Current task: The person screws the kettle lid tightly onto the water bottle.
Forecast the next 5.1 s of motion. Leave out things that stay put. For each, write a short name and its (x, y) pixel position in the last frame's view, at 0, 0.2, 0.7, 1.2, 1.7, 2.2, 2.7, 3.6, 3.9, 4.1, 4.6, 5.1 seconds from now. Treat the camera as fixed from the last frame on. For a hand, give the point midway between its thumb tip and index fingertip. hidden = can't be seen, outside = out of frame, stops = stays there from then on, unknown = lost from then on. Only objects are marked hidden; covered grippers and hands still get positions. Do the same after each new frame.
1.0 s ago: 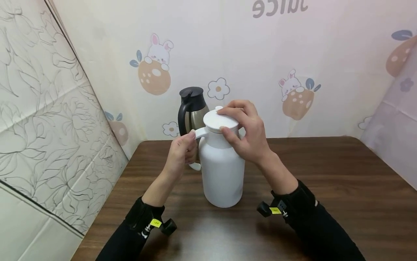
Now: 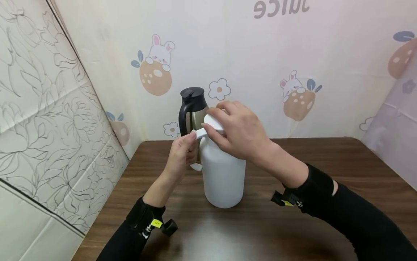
right hand: (213, 121) (210, 125) (210, 124) (205, 123) (210, 128) (210, 122) (213, 128) (215, 121) (217, 124) (215, 121) (211, 131) (210, 131)

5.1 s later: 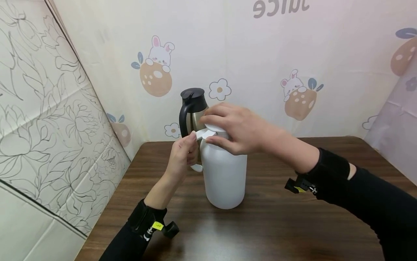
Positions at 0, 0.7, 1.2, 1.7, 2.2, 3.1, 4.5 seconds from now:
white insulated kettle: (224, 172) (225, 173) (225, 174) (226, 174) (226, 172) (229, 157) (231, 129)
white round kettle lid: (217, 127) (211, 126) (212, 123) (213, 123) (224, 122) (227, 110) (228, 89)
left hand: (197, 145) (198, 146) (199, 146) (200, 148) (202, 148) (227, 152) (238, 119)
right hand: (209, 133) (207, 126) (208, 126) (208, 125) (228, 131) (248, 122) (265, 142)

